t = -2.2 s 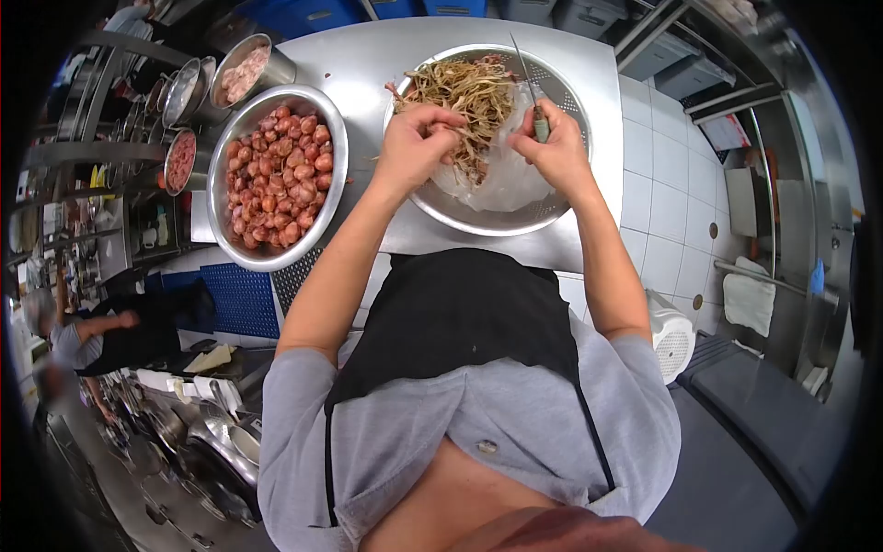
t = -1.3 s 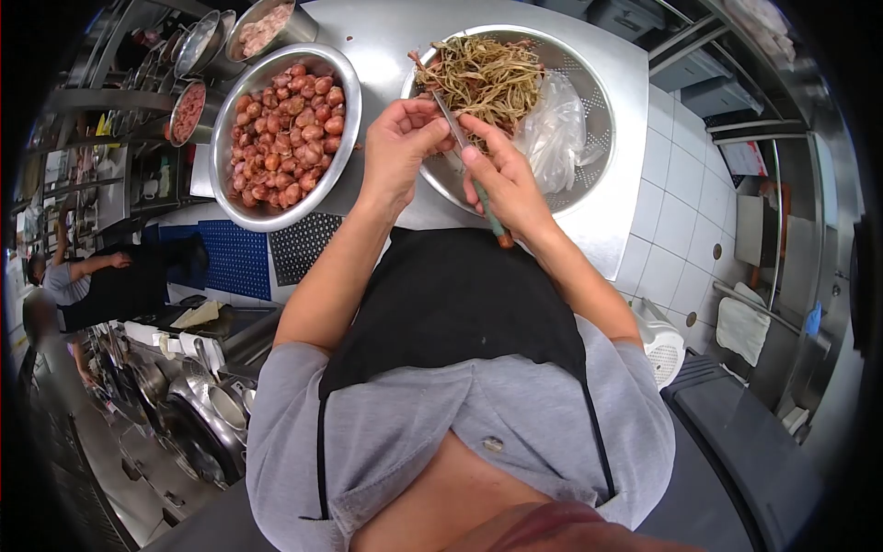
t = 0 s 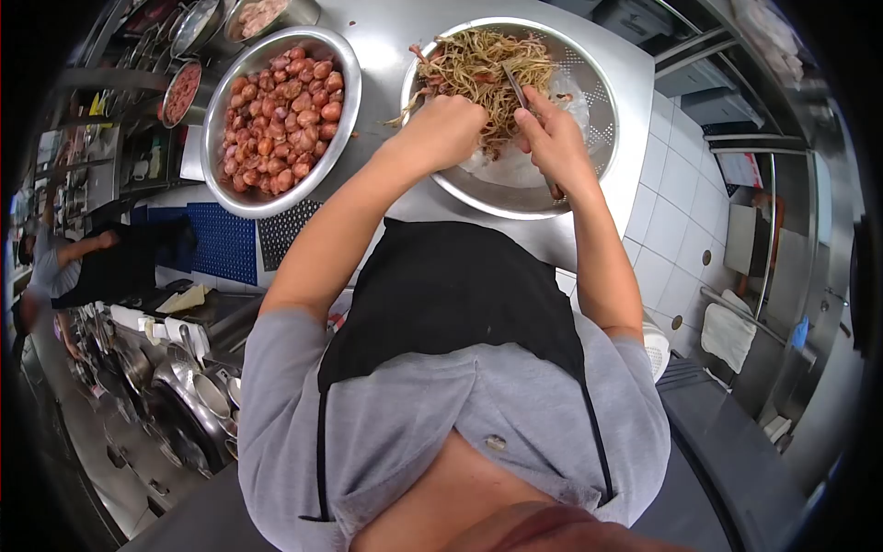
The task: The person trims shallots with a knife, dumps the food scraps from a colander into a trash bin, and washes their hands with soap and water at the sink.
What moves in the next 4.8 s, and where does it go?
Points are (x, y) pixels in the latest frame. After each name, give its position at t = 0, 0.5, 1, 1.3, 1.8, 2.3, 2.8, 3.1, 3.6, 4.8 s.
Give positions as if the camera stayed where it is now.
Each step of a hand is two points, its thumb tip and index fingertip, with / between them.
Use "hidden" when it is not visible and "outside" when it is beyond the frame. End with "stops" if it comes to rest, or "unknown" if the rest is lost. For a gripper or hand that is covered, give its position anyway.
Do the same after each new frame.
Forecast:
green-handled paring knife: (533, 127) (559, 128) (498, 162) (499, 164) (574, 142) (579, 123) (608, 161) (586, 150) (582, 151) (569, 164)
bunch of dry shallot stalks and scraps: (483, 76) (502, 77) (502, 77) (502, 77) (502, 77) (502, 81) (511, 106) (511, 104) (510, 105) (493, 82)
clear plastic bag: (521, 155) (521, 155) (521, 155) (521, 155) (521, 155) (521, 155) (561, 142) (554, 144) (570, 132) (570, 132)
small red shallot: hidden (469, 105) (465, 115) (467, 115) (279, 100) hidden hidden hidden hidden hidden
left hand: (471, 129)/(472, 125) (466, 118)/(473, 99) (472, 116)/(473, 95) (477, 114)/(471, 98) (299, 95)/(289, 85) (497, 108)/(530, 76) (503, 98)/(515, 79) (487, 83)/(491, 46) (489, 96)/(488, 84) (507, 113)/(502, 98)
right hand: (520, 114)/(526, 94) (554, 121)/(562, 90) (494, 150)/(494, 113) (498, 152)/(495, 116) (564, 131)/(572, 88) (560, 120)/(584, 85) (594, 149)/(616, 121) (571, 149)/(590, 114) (574, 141)/(594, 118) (563, 147)/(581, 106)

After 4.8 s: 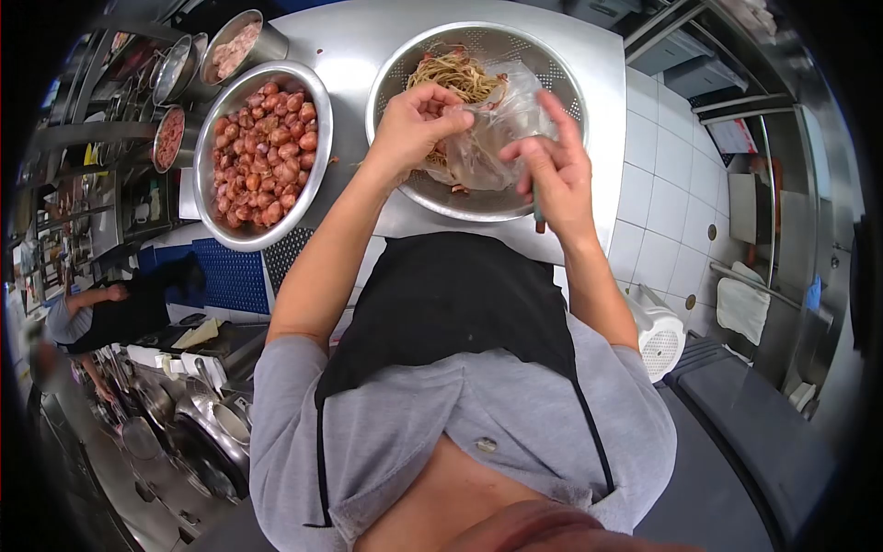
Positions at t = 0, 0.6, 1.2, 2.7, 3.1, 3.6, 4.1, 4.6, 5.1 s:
green-handled paring knife: (537, 159) (469, 156) (476, 154) (530, 155) (475, 167) (510, 143) (519, 144) (527, 153) (518, 133)
bunch of dry shallot stalks and scraps: (451, 90) (451, 90) (451, 90) (451, 90) (451, 90) (451, 90) (451, 90) (459, 113) (457, 114)
small red shallot: (450, 110) (443, 115) (454, 138) hidden hidden hidden hidden hidden hidden
small red shallot: hidden hidden hidden (428, 104) (442, 126) (403, 119) hidden hidden hidden
left hand: (470, 119)/(464, 104) (426, 103)/(429, 93) (446, 123)/(445, 124) (440, 109)/(440, 94) (430, 113)/(432, 112) (398, 115)/(403, 102) (401, 138)/(408, 126) (445, 157)/(451, 141) (467, 138)/(464, 118)
right hand: (527, 143)/(542, 98) (470, 153)/(471, 115) (472, 138)/(473, 116) (521, 135)/(523, 103) (467, 156)/(468, 114) (501, 119)/(503, 99) (508, 129)/(511, 96) (517, 140)/(521, 107) (492, 126)/(507, 91)

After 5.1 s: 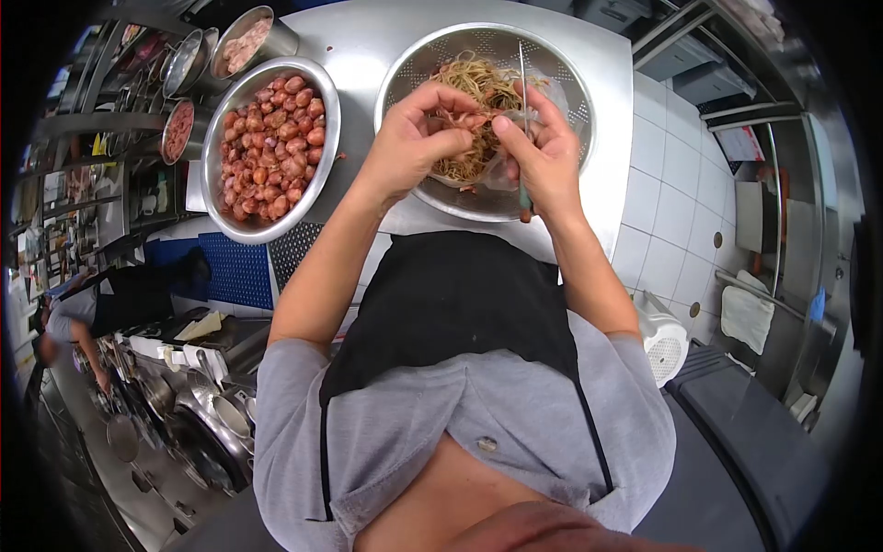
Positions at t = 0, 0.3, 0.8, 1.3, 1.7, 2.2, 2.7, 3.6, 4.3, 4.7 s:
green-handled paring knife: (524, 131) (517, 132) (489, 170) (485, 174) (496, 147) (554, 145) (562, 144) (566, 147) (585, 151) (521, 159)
bunch of dry shallot stalks and scraps: (472, 99) (472, 99) (472, 99) (472, 99) (472, 99) (472, 99) (467, 110) (470, 107) (452, 99) (465, 107)
small red shallot: (469, 124) (466, 126) (455, 120) (449, 128) (476, 148) hidden hidden hidden hidden hidden
left hand: (473, 135)/(471, 115) (468, 133)/(466, 111) (457, 121)/(448, 102) (448, 123)/(442, 113) (483, 158)/(476, 141) (270, 138)/(255, 122) (485, 128)/(506, 109) (443, 104)/(439, 83) (501, 141)/(519, 118) (459, 111)/(452, 96)
right hand: (498, 123)/(514, 90) (494, 125)/(503, 90) (481, 147)/(478, 111) (474, 148)/(463, 128) (490, 120)/(486, 109) (538, 129)/(547, 104) (546, 137)/(566, 104) (568, 153)/(579, 85) (573, 148)/(608, 96) (511, 137)/(516, 100)

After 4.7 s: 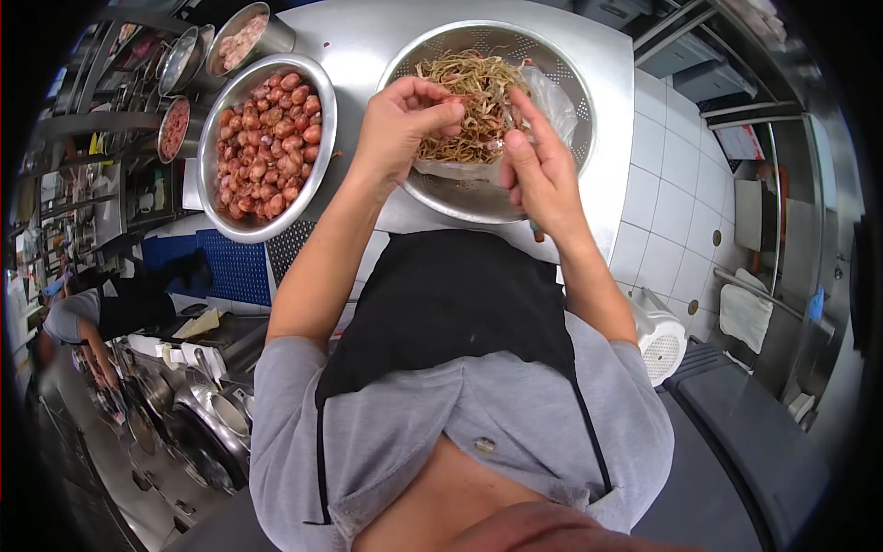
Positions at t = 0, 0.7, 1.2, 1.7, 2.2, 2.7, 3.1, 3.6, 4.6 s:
green-handled paring knife: (520, 159) (507, 142) (540, 157) (553, 149) (559, 148) (512, 160) (493, 156) (531, 154) (562, 145)
bunch of dry shallot stalks and scraps: (466, 103) (466, 103) (466, 103) (442, 91) (446, 97) (453, 98) (453, 98) (453, 98) (478, 107)
clear plastic bag: (545, 117) (545, 117) (545, 117) (545, 117) (545, 117) (545, 117) (545, 117) (545, 117) (486, 152)
small red shallot: (453, 103) (474, 138) hidden hidden hidden hidden hidden hidden hidden
small red shallot: hidden hidden hidden hidden hidden (471, 103) (462, 109) (367, 107) hidden
left hand: (457, 109)/(450, 93) (468, 133)/(463, 124) (286, 103)/(278, 86) (497, 114)/(509, 94) (503, 108)/(508, 93) (465, 103)/(479, 91) (460, 104)/(460, 98) (367, 108)/(363, 91) (477, 122)/(467, 100)
right hand: (510, 137)/(515, 98) (499, 125)/(495, 112) (525, 133)/(533, 107) (545, 126)/(561, 100) (555, 124)/(567, 97) (506, 135)/(509, 98) (485, 148)/(489, 106) (516, 114)/(517, 99) (541, 149)/(559, 107)

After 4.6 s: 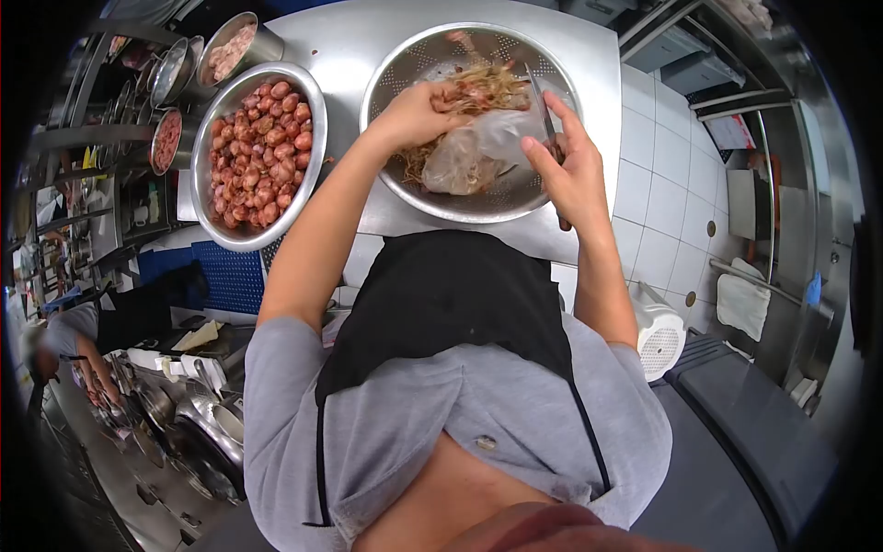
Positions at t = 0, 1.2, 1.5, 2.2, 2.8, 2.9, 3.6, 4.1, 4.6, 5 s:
green-handled paring knife: (550, 141) (568, 152) (565, 154) (577, 155) (579, 163) (590, 176) (569, 185) (712, 269) (741, 286) (730, 234)
perforated steel colander: (472, 123) (472, 124) (469, 122) (467, 123) (465, 123) (465, 123) (464, 131) (638, 204) (693, 225) (660, 169)
bunch of dry shallot stalks and scraps: (466, 108) (433, 120) (452, 125) (460, 114) (448, 124) (438, 120) (413, 136) (638, 223) (703, 245) (674, 185)
clear plastic bag: (476, 152) (503, 107) (511, 124) (501, 169) (485, 172) (485, 172) (485, 172) (660, 266) (710, 277) (689, 227)
left hand: (466, 122)/(455, 101) (452, 98)/(458, 61) (467, 125)/(483, 97) (453, 147)/(479, 122) (482, 166)/(499, 129) (472, 158)/(492, 120) (371, 154)/(367, 129) (444, 133)/(401, 106) (372, 144)/(337, 143) (419, 105)/(385, 84)
right hand: (530, 146)/(546, 104) (547, 155)/(573, 106) (545, 150)/(569, 105) (556, 146)/(580, 105) (566, 160)/(592, 122) (573, 172)/(603, 136) (543, 177)/(552, 172) (698, 258)/(700, 249) (732, 275)/(734, 273) (716, 223)/(718, 222)

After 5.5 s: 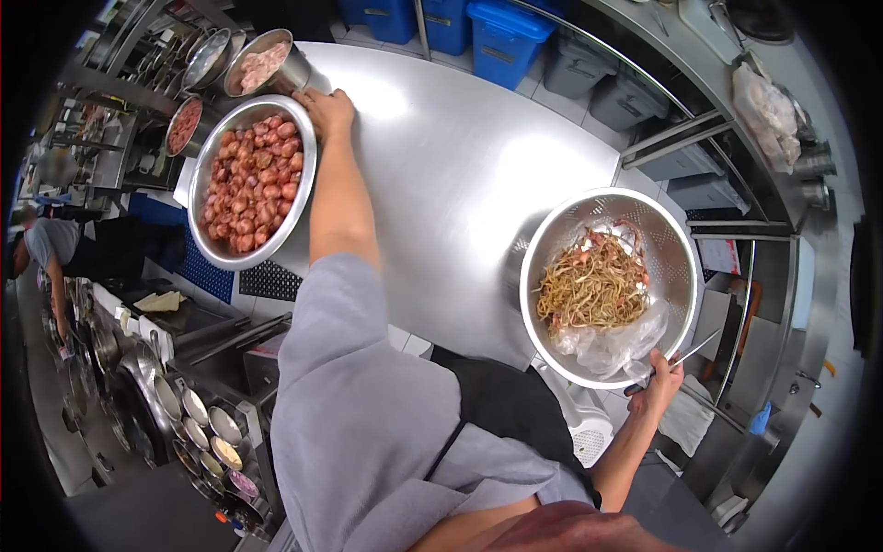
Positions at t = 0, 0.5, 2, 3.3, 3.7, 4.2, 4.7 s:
green-handled paring knife: (672, 364) (683, 357) (742, 308) (734, 244) (720, 244) (717, 255) (709, 259)
perforated steel colander: (610, 288) (640, 292) (724, 256) (709, 200) (708, 194) (721, 188) (708, 184)
bunch of dry shallot stalks and scraps: (593, 284) (644, 292) (739, 238) (783, 197) (801, 233) stops
clear plastic bag: (617, 339) (642, 336) (709, 292) (707, 228) (718, 218) (713, 224) hidden
gray lined trash bin: (673, 155) (673, 155) (710, 159) (740, 205) stops
left hand: (336, 90)/(303, 89) (477, 160)/(464, 135) (706, 171)/(702, 156) (713, 180)/(708, 168) (729, 182)/(730, 166) (751, 207)/(751, 199) (739, 169)/(739, 156)
right hand: (656, 351)/(661, 348) (671, 346)/(676, 344) (736, 298)/(737, 300) (732, 232)/(731, 234) (719, 240)/(716, 242) (718, 259)/(714, 262) (709, 263)/(708, 266)

